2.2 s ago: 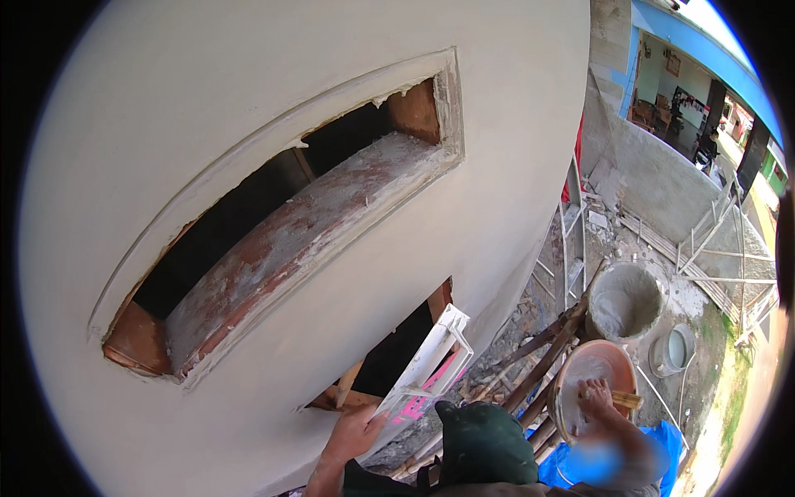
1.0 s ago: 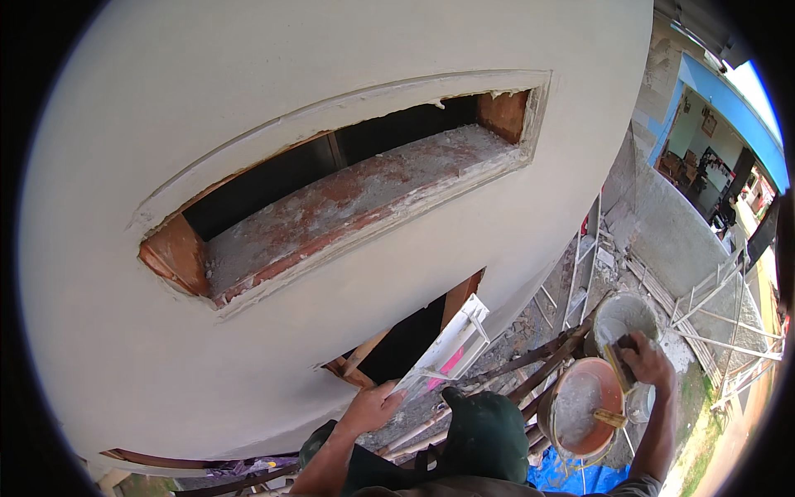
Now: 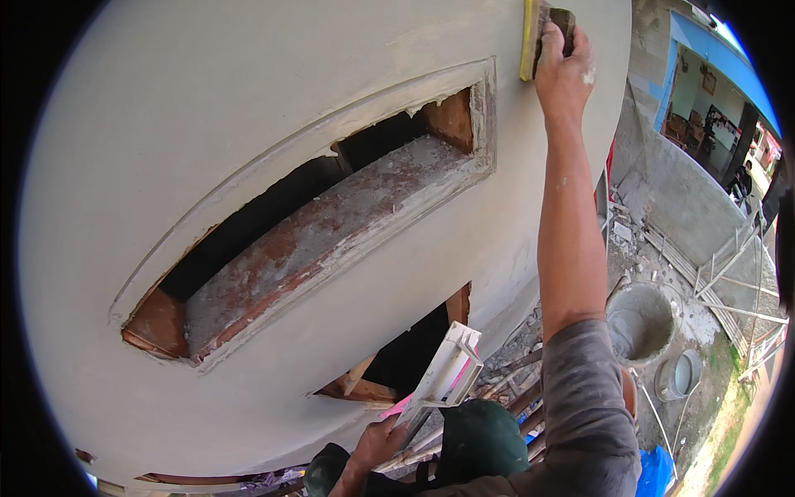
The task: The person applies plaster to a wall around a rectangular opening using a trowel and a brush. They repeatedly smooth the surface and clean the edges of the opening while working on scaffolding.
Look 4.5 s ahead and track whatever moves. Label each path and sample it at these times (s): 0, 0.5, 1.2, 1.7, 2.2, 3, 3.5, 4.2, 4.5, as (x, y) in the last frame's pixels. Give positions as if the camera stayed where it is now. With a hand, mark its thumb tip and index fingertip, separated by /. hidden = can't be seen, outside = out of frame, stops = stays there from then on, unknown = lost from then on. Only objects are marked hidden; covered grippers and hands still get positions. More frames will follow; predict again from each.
white plastering trowel: (439, 376) (431, 391) (402, 444) (408, 420) (417, 393) (415, 398) (399, 402) (384, 419) (384, 420)
yellow sponge float with wooden grip: (544, 37) (348, 105) (126, 266) (495, 66) (552, 63) (428, 240) (433, 237) (255, 407) (534, 367)
left hand: (405, 427)/(404, 419) (402, 438)/(397, 429) (382, 461)/(378, 457) (376, 462)/(376, 454) (387, 443)/(386, 435) (387, 442)/(385, 437) (359, 441)/(357, 434) (345, 442)/(346, 427) (343, 443)/(347, 437)
right hand: (541, 27)/(556, 24) (328, 109)/(360, 76) (144, 265)/(147, 212) (510, 45)/(521, 51) (551, 42)/(564, 45) (440, 247)/(455, 230) (425, 251)/(437, 241) (244, 428)/(240, 411) (524, 382)/(548, 368)

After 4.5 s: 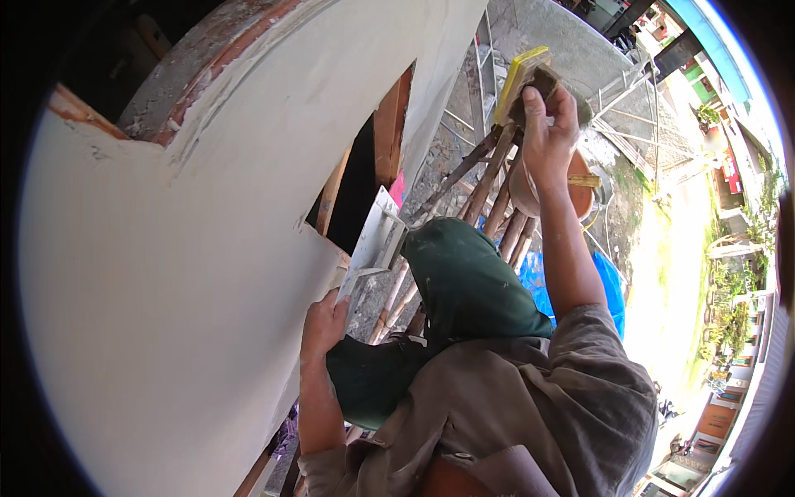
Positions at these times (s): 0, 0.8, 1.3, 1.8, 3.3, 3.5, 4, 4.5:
white plastering trowel: (373, 248) (377, 213) (379, 215) (378, 222) (390, 202) (391, 209) (390, 200) (385, 206)
yellow sponge float with wooden grip: (525, 87) (555, 150) stops
plaster-stained paintbrush: hidden hidden hidden (620, 141) (153, 64) outside outside outside
left hand: (347, 300)/(344, 295) (362, 265)/(353, 264) (362, 258)/(355, 258) (357, 263)/(352, 264) (373, 247)/(365, 246) stops
right hand: (522, 102)/(533, 92) (531, 225)/(534, 225) (529, 175)/(537, 175) (616, 132)/(613, 133) (293, 56)/(220, 21) outside outside outside

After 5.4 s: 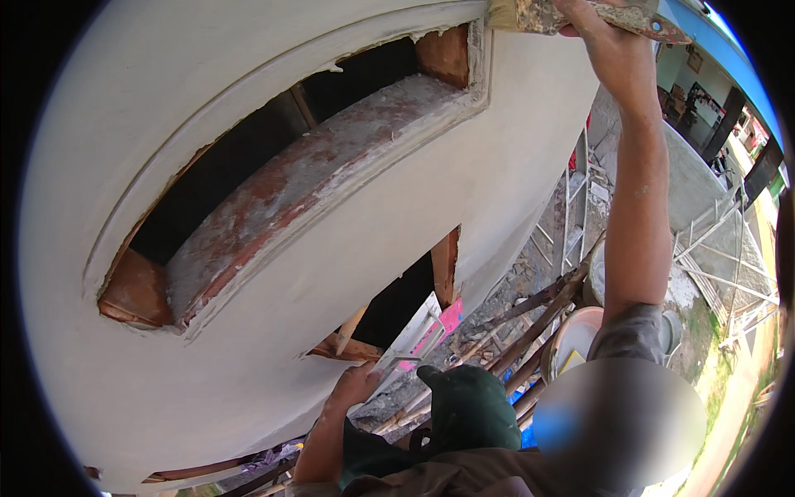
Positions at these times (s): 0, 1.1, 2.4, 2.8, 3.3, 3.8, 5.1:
white plastering trowel: (414, 335) (416, 342) (420, 333) (425, 336) (419, 347) (401, 368) (406, 354)
plaster-stained paintbrush: (574, 15) (289, 345) (536, 122) (568, 127) (499, 161) (331, 360) (581, 361)
left hand: (381, 373)/(376, 368) (385, 373)/(383, 363) (392, 366)/(388, 362) (391, 368)/(386, 365) (381, 375)/(377, 371) (374, 390)/(373, 385) (374, 374)/(371, 372)
right hand: (566, 3)/outside (332, 374)/(290, 373) (555, 147)/(536, 120) (574, 111)/(575, 110) (493, 138)/(508, 137) (344, 366)/(357, 340) (568, 360)/(571, 346)

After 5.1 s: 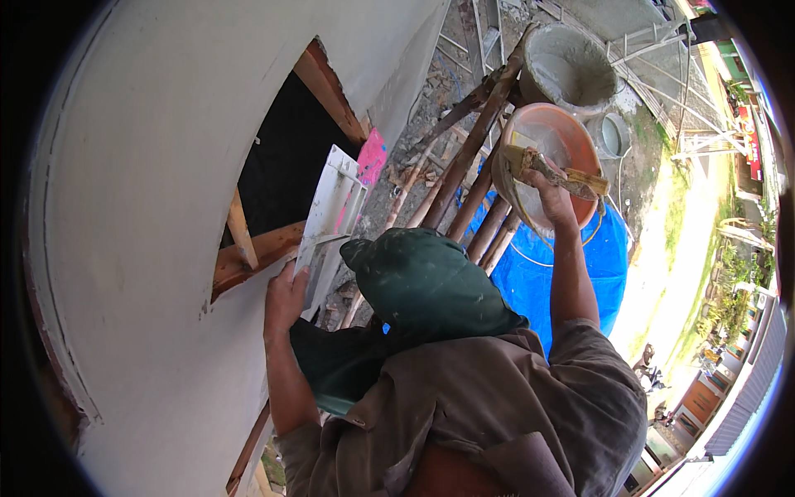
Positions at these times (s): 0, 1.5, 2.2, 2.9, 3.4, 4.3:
white plastering trowel: (329, 224) (335, 211) (335, 218) (337, 218) (343, 208) (337, 201)
plaster-stained paintbrush: (547, 171) (569, 117) (545, 13) (106, 312) outside (578, 68)
left hand: (304, 267)/(303, 265) (320, 262)/(316, 252) (319, 266)/(318, 255) (319, 263)/(318, 257) (322, 259)/(319, 255) (316, 259)/(311, 249)
right hand: (531, 172)/(529, 155) (567, 110)/(573, 99) (501, 30)/outside (102, 321)/(69, 372) unknown

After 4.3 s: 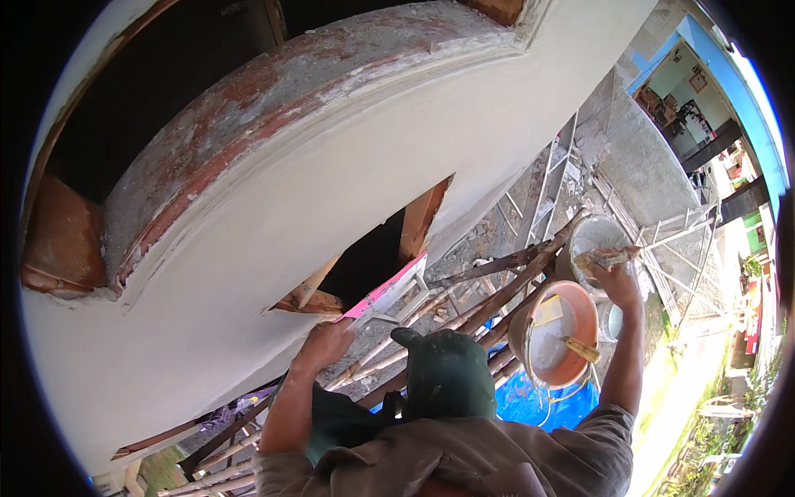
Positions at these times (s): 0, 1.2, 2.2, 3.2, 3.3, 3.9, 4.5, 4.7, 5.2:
white plastering trowel: (391, 296) (387, 298) (538, 196) (230, 321) (229, 321) (261, 277) (374, 197) (423, 170) (532, 113)
plaster-stained paintbrush: (605, 257) (541, 323) hidden (544, 328) stops
left hand: (353, 330)/(349, 321) (347, 334)/(342, 329) (484, 286)/(475, 248) (360, 348)/(350, 323) (361, 349)/(349, 324) (359, 341)/(348, 315) (365, 332)/(358, 310) (370, 331)/(364, 311) (376, 330)/(369, 310)
right hand: (593, 266)/(597, 252) (549, 309)/(554, 312) (581, 212)/(561, 181) (257, 348)/(204, 258) (256, 346)/(203, 258) (286, 298)/(239, 193) (395, 216)/(400, 91) (447, 174)/(455, 75) (550, 94)/(552, 59)

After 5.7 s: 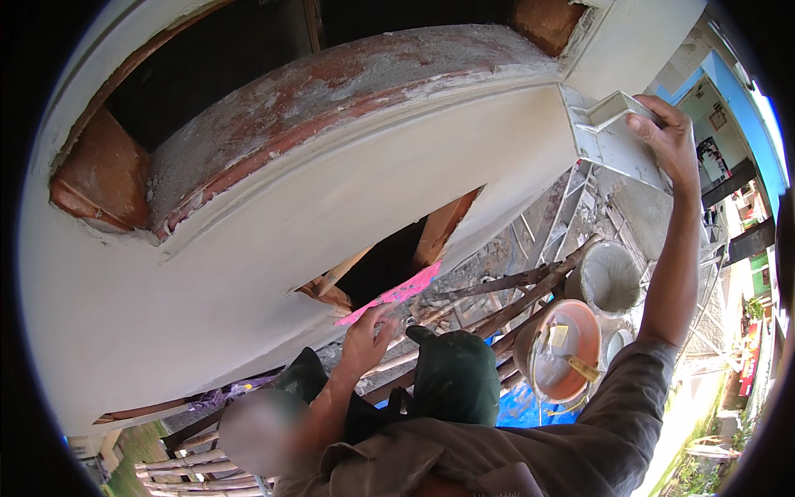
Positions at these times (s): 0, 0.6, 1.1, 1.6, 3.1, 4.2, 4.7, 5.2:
white plastering trowel: (615, 137) (610, 171) (592, 197) (532, 195) (525, 167) (521, 175) (574, 204) (628, 144)
left hand: (396, 324)/(391, 307) (422, 277)/(423, 259) (556, 248)/(535, 186) (454, 330)/(481, 248) (439, 256)/(472, 231) (461, 262)/(487, 236) (485, 288)/(484, 233) (424, 300)/(409, 266)
right hand: (625, 118)/(629, 104) (613, 155)/(620, 146) (634, 176)/(602, 170) (586, 183)/(566, 164) (570, 144)/(542, 127) (559, 147)/(536, 130) (640, 214)/(624, 189) (597, 146)/(616, 128)

